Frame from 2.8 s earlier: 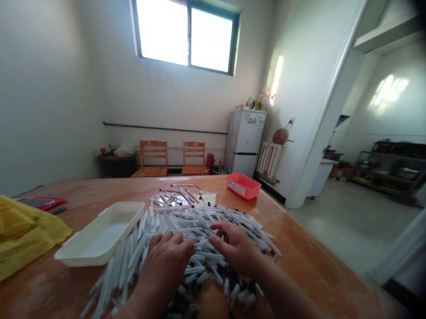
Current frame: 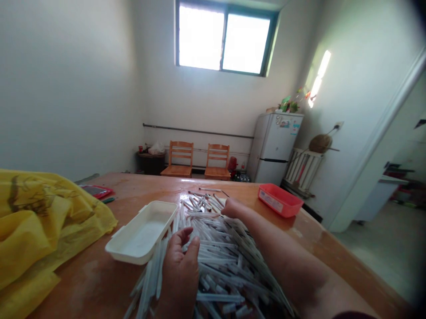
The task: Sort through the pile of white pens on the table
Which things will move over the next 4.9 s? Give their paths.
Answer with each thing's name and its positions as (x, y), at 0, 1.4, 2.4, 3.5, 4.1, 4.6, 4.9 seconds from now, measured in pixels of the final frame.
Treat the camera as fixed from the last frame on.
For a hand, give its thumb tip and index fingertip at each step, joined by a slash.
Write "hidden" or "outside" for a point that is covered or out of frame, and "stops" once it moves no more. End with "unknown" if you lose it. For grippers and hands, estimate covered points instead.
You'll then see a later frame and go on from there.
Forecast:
white translucent pen: (180, 225) (193, 225) (234, 254) (232, 258) stops
left hand: (199, 236)/(192, 229) (206, 234)/(204, 241) (221, 248)/(222, 245) (220, 248)/(220, 247) stops
right hand: (223, 208)/(225, 206) (256, 285)/(264, 302) (262, 258)/(255, 284) (256, 270)/(253, 278) (254, 273)/(254, 286) (253, 273)/(253, 286) (252, 276)/(253, 288)

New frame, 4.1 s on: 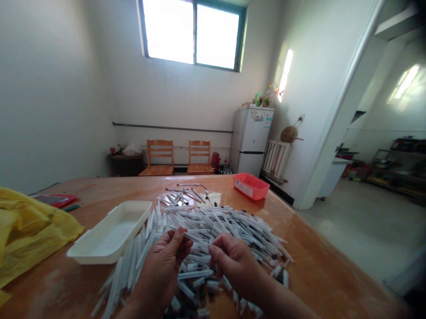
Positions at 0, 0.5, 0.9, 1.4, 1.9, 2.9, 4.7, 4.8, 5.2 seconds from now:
white translucent pen: (195, 239) (195, 239) (195, 239) (191, 238) (159, 216) hidden hidden hidden hidden
white pen with black tip: hidden hidden hidden hidden hidden (207, 208) (187, 242) (187, 240) (191, 232)
left hand: (186, 231)/(186, 232) (187, 231)/(185, 233) (187, 232)/(185, 233) (184, 230)/(182, 233) (164, 222)/(163, 214) (198, 263)/(204, 267) unknown
right hand: (211, 246)/(213, 258) (212, 247)/(213, 258) (211, 250)/(213, 260) (214, 250)/(213, 246) (222, 243)/(222, 238) (217, 213)/(217, 216) (203, 260)/(206, 268) (206, 260)/(208, 266) (219, 238)/(215, 239)

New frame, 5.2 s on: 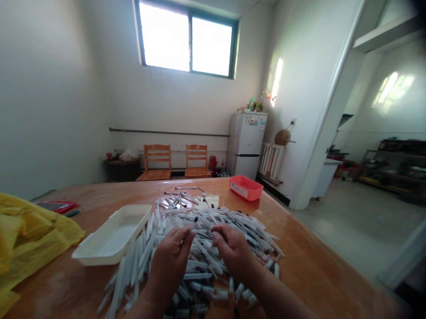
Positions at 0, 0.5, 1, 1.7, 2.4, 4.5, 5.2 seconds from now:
white pen with black tip: (189, 230) (202, 238) (203, 239) hidden hidden hidden hidden
left hand: (195, 236)/(198, 229) (202, 247)/(208, 243) (201, 248)/(208, 242) (194, 233)/(190, 231) (179, 230)/(178, 220) (174, 230)/(176, 230) (172, 230)/(175, 229)
right hand: (215, 234)/(211, 236) (216, 234)/(225, 248) (218, 231)/(221, 246) (209, 242)/(209, 243) (219, 236)/(217, 231) unknown

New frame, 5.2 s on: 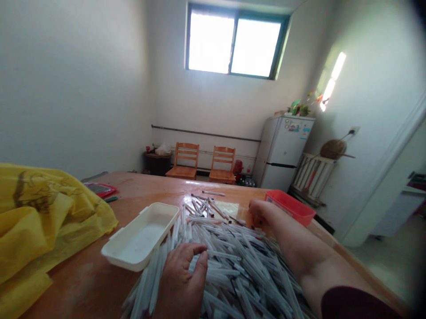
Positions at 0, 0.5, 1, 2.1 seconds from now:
left hand: (205, 254)/(207, 251) (207, 255)/(208, 251) (208, 253)/(209, 251) (196, 242)/(194, 238)

